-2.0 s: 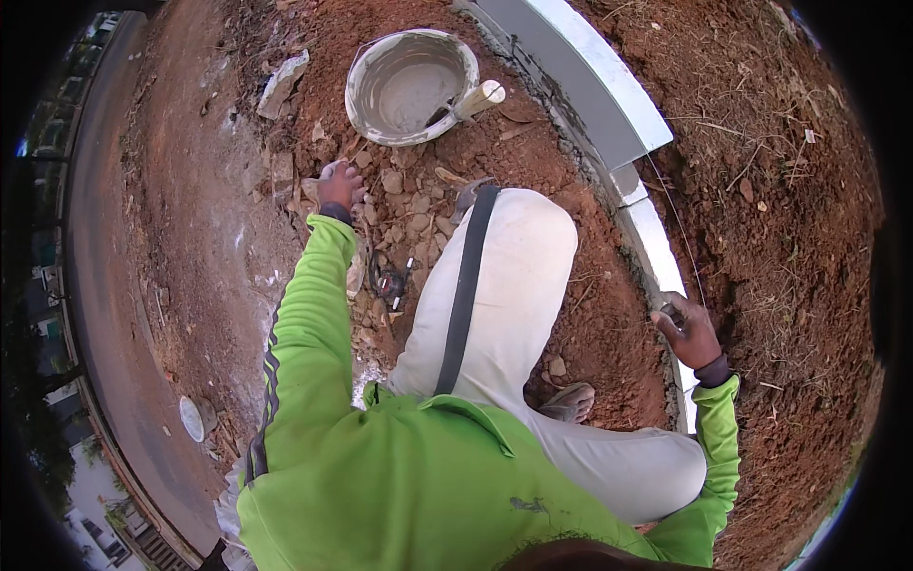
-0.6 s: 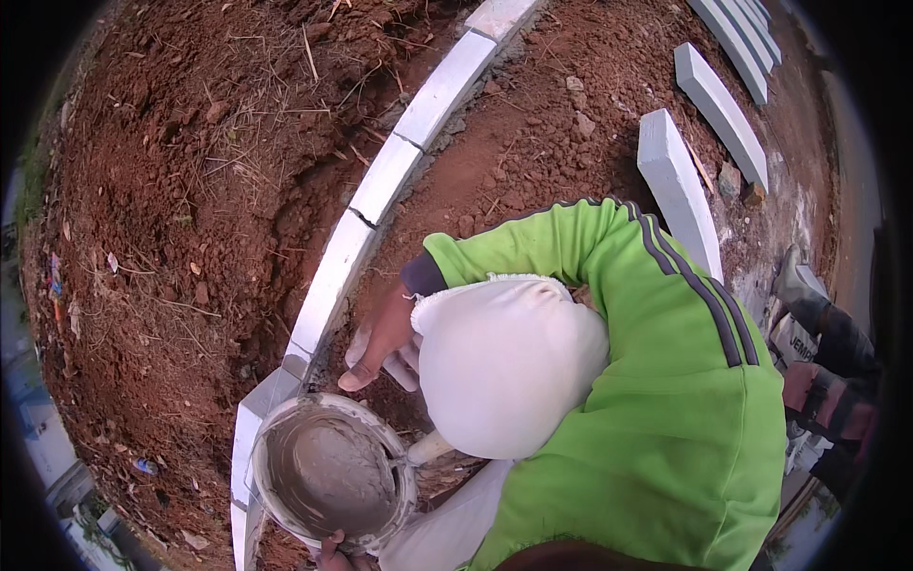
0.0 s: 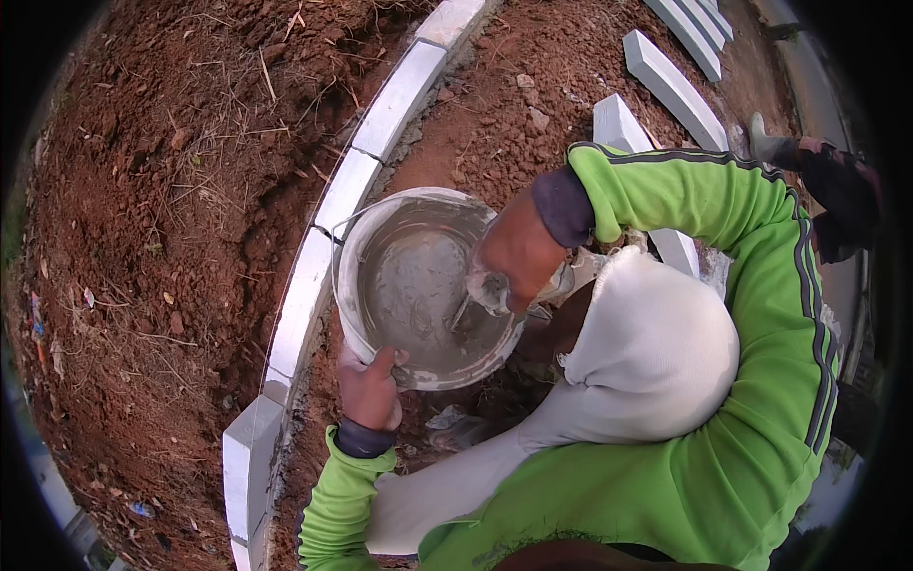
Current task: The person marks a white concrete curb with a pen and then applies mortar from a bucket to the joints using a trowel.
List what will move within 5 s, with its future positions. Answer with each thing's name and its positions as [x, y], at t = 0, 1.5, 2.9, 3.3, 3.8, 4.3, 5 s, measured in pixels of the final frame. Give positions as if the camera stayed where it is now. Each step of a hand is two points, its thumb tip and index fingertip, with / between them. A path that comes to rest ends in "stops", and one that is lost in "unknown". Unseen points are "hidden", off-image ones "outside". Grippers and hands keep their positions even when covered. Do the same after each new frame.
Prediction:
white mortar bucket: [425, 288] [394, 362] [393, 353] [389, 370] [384, 379] stops
metal trowel: [474, 297] [473, 250] [476, 318] [467, 126] [449, 51] stops
left hand: [392, 351]/[383, 323] [402, 423]/[387, 411] [364, 412]/[370, 400] [377, 420]/[381, 415] [354, 423]/[365, 414] stops
right hand: [517, 299]/[511, 284] [470, 288]/[473, 271] [469, 312]/[496, 304] [491, 129]/[501, 144] [470, 74]/[473, 65] [476, 84]/[474, 66] [477, 81]/[474, 62]

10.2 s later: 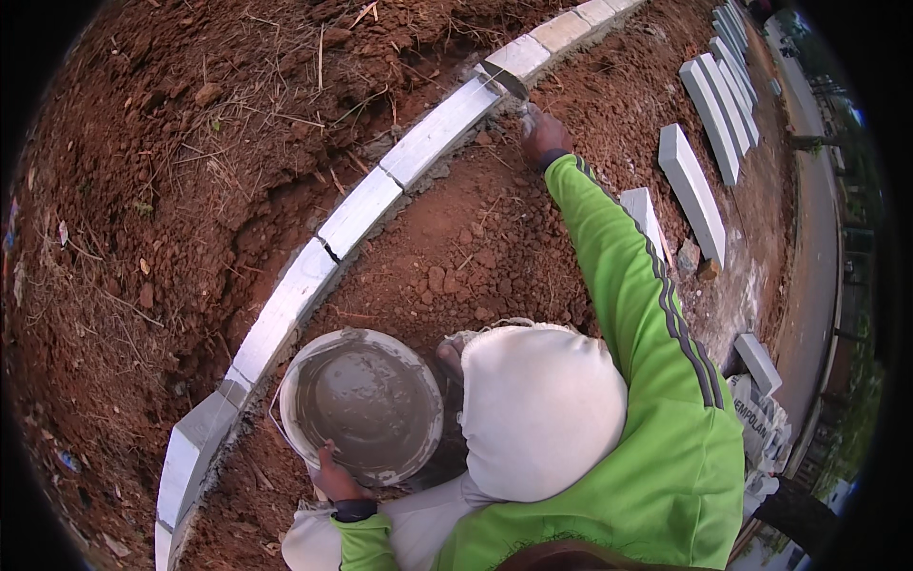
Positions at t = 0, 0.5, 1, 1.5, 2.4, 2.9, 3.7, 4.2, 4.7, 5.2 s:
white mortar bucket: [361, 407] [361, 407] [362, 406] [366, 398] [369, 401] [368, 406] [349, 419] stops
metal trowel: [514, 89] [514, 88] [514, 94] [422, 269] [400, 366] [360, 259] [361, 259] [376, 371] [394, 426] [368, 254]
left hand: [327, 444]/[323, 435] [327, 445]/[320, 435] [328, 444]/[322, 434] [319, 438]/[327, 424] [321, 443]/[330, 428] [334, 453]/[328, 441] [313, 459]/[310, 447] [304, 444]/[307, 431] [299, 449]/[307, 434] [314, 458]/[316, 447]
right hand: [526, 124]/[531, 111] [525, 126]/[531, 111] [527, 127]/[534, 114] [482, 277]/[475, 259] [440, 336]/[456, 340] [392, 298]/[391, 278] [394, 306]/[392, 283] [427, 356]/[405, 337] [425, 387]/[430, 379] [402, 287]/[398, 272]

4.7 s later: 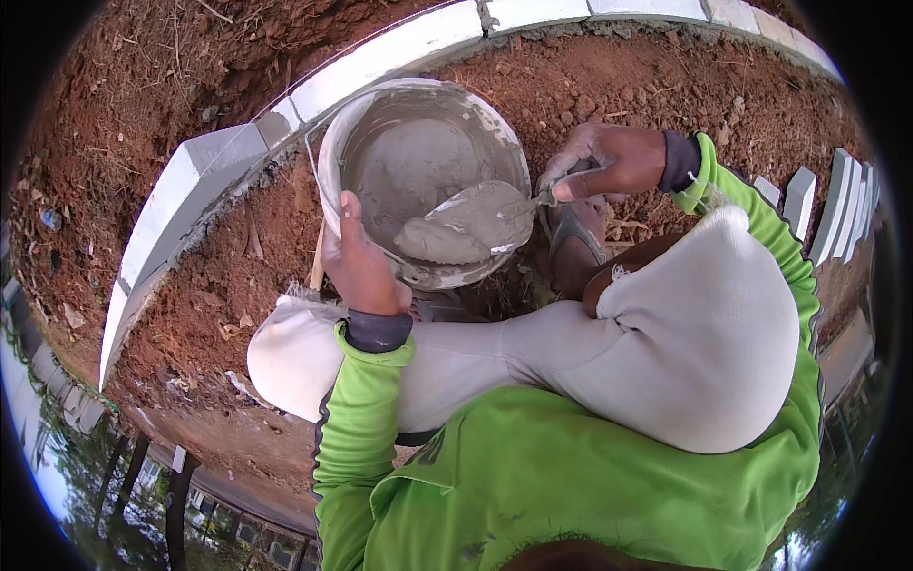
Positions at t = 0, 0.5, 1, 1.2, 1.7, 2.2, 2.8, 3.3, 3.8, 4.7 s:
metal trowel: [488, 220] [540, 39] [508, 43] [514, 40] [513, 42] [536, 33] [525, 37] [521, 42] stops
left hand: [345, 198]/[358, 188] [354, 220]/[359, 210] [352, 228]/[351, 214] stops
right hand: [563, 191]/[559, 190] [561, 89]/[557, 77] [510, 103]/[517, 76] [513, 101]/[522, 70] [517, 104]/[526, 72] [540, 95]/[547, 62] [531, 96]/[537, 72] stops

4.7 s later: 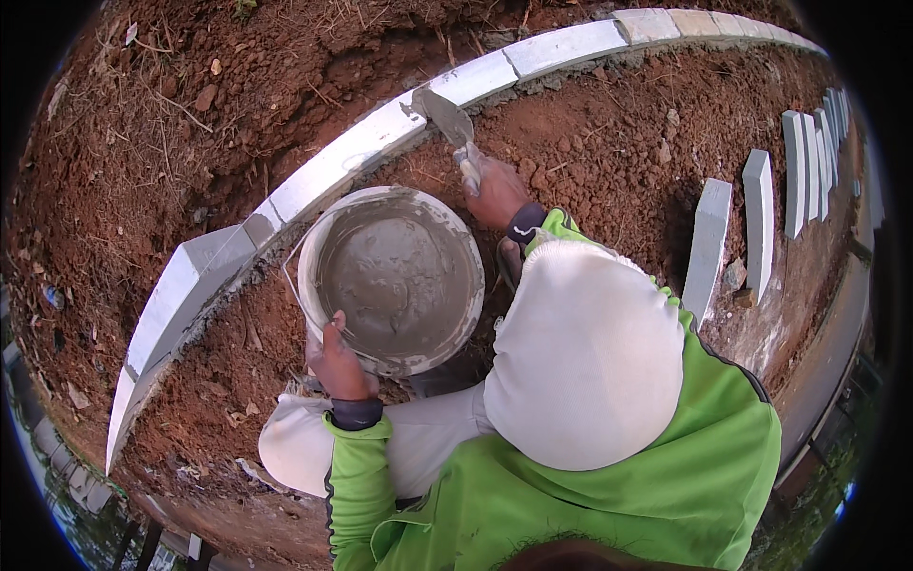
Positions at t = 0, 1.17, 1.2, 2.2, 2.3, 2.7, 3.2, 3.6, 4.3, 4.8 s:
right hand: [473, 178]/[475, 147] [473, 184]/[473, 151] [473, 183]/[472, 149] [474, 181]/[476, 147] [476, 183]/[477, 148] [484, 175]/[486, 142] [478, 187]/[477, 155] [484, 171]/[483, 134] [509, 174]/[492, 135] [482, 190]/[480, 154]

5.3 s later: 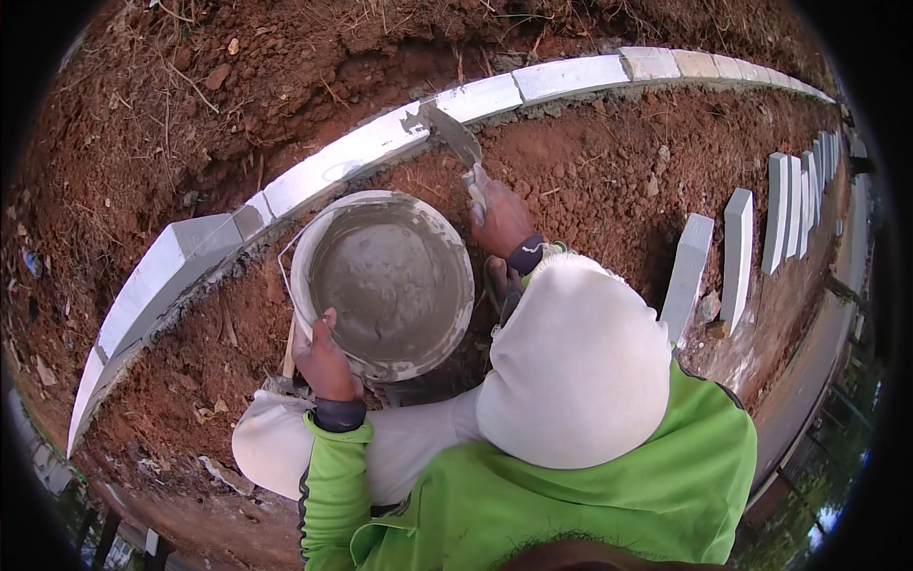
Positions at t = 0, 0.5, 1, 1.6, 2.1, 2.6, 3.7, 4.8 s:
metal trowel: [461, 144] [452, 135] [455, 135] [459, 132] [463, 133] [461, 135] [508, 127] [430, 287]
right hand: [480, 206]/[481, 170] [468, 198]/[470, 156] [466, 190]/[473, 154] [470, 193]/[474, 158] [474, 189]/[479, 152] [473, 194]/[477, 158] [536, 142]/[528, 132] [485, 264]/[477, 256]

